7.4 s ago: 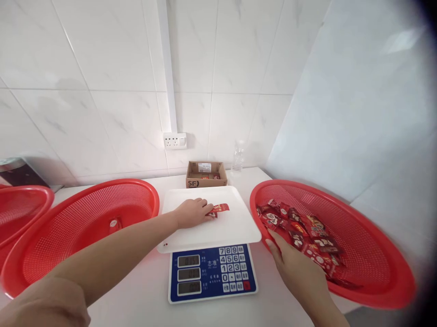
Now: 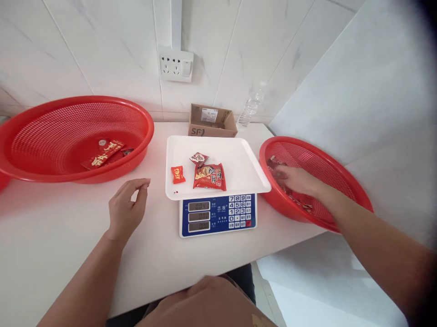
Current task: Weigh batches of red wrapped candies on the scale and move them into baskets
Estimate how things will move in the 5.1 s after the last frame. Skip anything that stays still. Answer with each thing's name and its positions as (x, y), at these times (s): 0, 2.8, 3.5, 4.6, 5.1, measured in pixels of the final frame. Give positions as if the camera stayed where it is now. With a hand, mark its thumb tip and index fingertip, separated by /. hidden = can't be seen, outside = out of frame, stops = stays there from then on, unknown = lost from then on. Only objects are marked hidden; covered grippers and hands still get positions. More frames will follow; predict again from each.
right hand: (271, 175)/(273, 175) (278, 168)/(285, 174) (219, 157)/(220, 154) unknown

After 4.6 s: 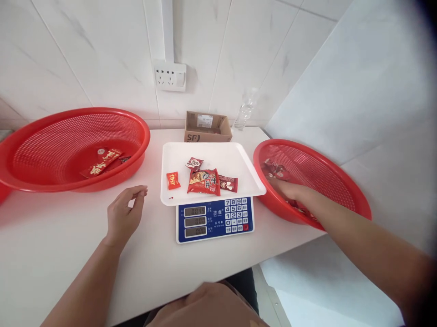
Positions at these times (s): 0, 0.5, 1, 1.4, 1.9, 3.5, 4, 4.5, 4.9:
red plastic colander basket: (74, 150) (74, 150) (74, 150) (74, 150) (74, 150) (74, 150) (74, 150) (74, 150) (58, 138)
red plastic colander basket: hidden hidden hidden hidden hidden outside outside outside (13, 204)
small bright red candy: hidden hidden (279, 168) (223, 167) (212, 163) stops
left hand: (142, 192)/(145, 188) (142, 193)/(146, 189) (141, 193)/(146, 189) (141, 193)/(145, 189) (143, 194)/(146, 190) (127, 189)/(127, 182) unknown

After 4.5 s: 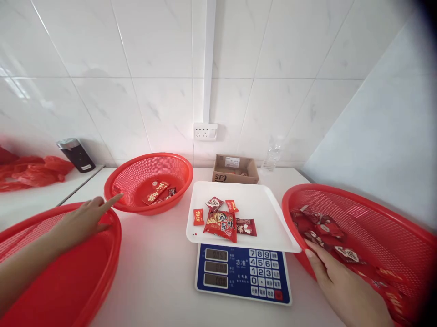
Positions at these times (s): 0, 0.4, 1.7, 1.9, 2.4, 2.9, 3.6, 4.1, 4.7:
red plastic colander basket: (362, 254) (365, 256) (372, 260) (375, 260) (381, 264) (388, 270) (387, 265) (399, 270) (398, 270)
red plastic colander basket: (150, 183) (138, 179) (49, 191) (55, 193) stops
red plastic colander basket: (106, 211) (117, 219) stops
large red snack packet: (221, 224) (221, 224) (221, 224) (221, 224) (226, 221) (216, 200) (131, 231) stops
dark red candy with white label: (214, 203) (214, 203) (214, 203) (214, 203) (215, 197) (215, 193) (144, 188) stops
maroon candy packet: (246, 227) (246, 227) (246, 227) (246, 227) (246, 227) (246, 227) (246, 227) (251, 218) (227, 199)
small bright red candy: (231, 206) (231, 206) (231, 206) (231, 206) (231, 206) (231, 206) (231, 206) (244, 202) hidden

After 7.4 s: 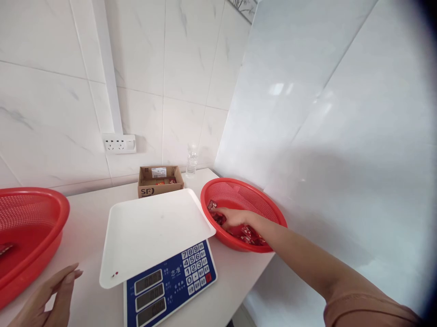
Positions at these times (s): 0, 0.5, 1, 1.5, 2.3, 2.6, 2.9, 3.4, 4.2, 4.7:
dark red candy packet: hidden hidden (202, 190) (131, 225) stops
red and white candy packet: hidden hidden (209, 187) (158, 209) (162, 235) stops
dark red candy with white label: hidden hidden hidden hidden (160, 220) (172, 212) (178, 220) (145, 231) stops
shiny red candy packet: hidden hidden hidden hidden hidden (200, 222) (206, 232) (182, 227) (241, 224) (218, 234)
right hand: (224, 228)/(213, 213) (217, 220)/(214, 215) (206, 198)/(202, 186) (153, 218)/(153, 201) (168, 212)/(167, 206) (187, 205)/(190, 198) (195, 216)/(198, 208) (170, 215)/(172, 207) (232, 221)/(245, 199) (213, 218)/(214, 211)

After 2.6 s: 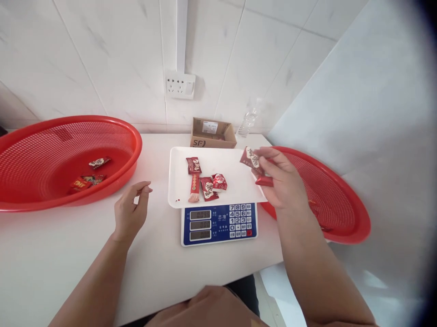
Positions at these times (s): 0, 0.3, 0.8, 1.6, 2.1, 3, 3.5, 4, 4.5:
dark red candy with white label: (251, 159) (251, 171) (212, 172) stops
shiny red candy packet: (264, 182) (266, 194) (239, 181) (306, 200) (276, 200) (196, 168) (196, 175) stops
right hand: (255, 159)/(259, 153) (259, 174)/(264, 167) (231, 165)/(232, 159) (298, 193)/(328, 173) (277, 183)/(278, 177) (188, 167)/(189, 158) (208, 160)/(203, 167) (277, 200)/(276, 192) (285, 201)/(284, 194)

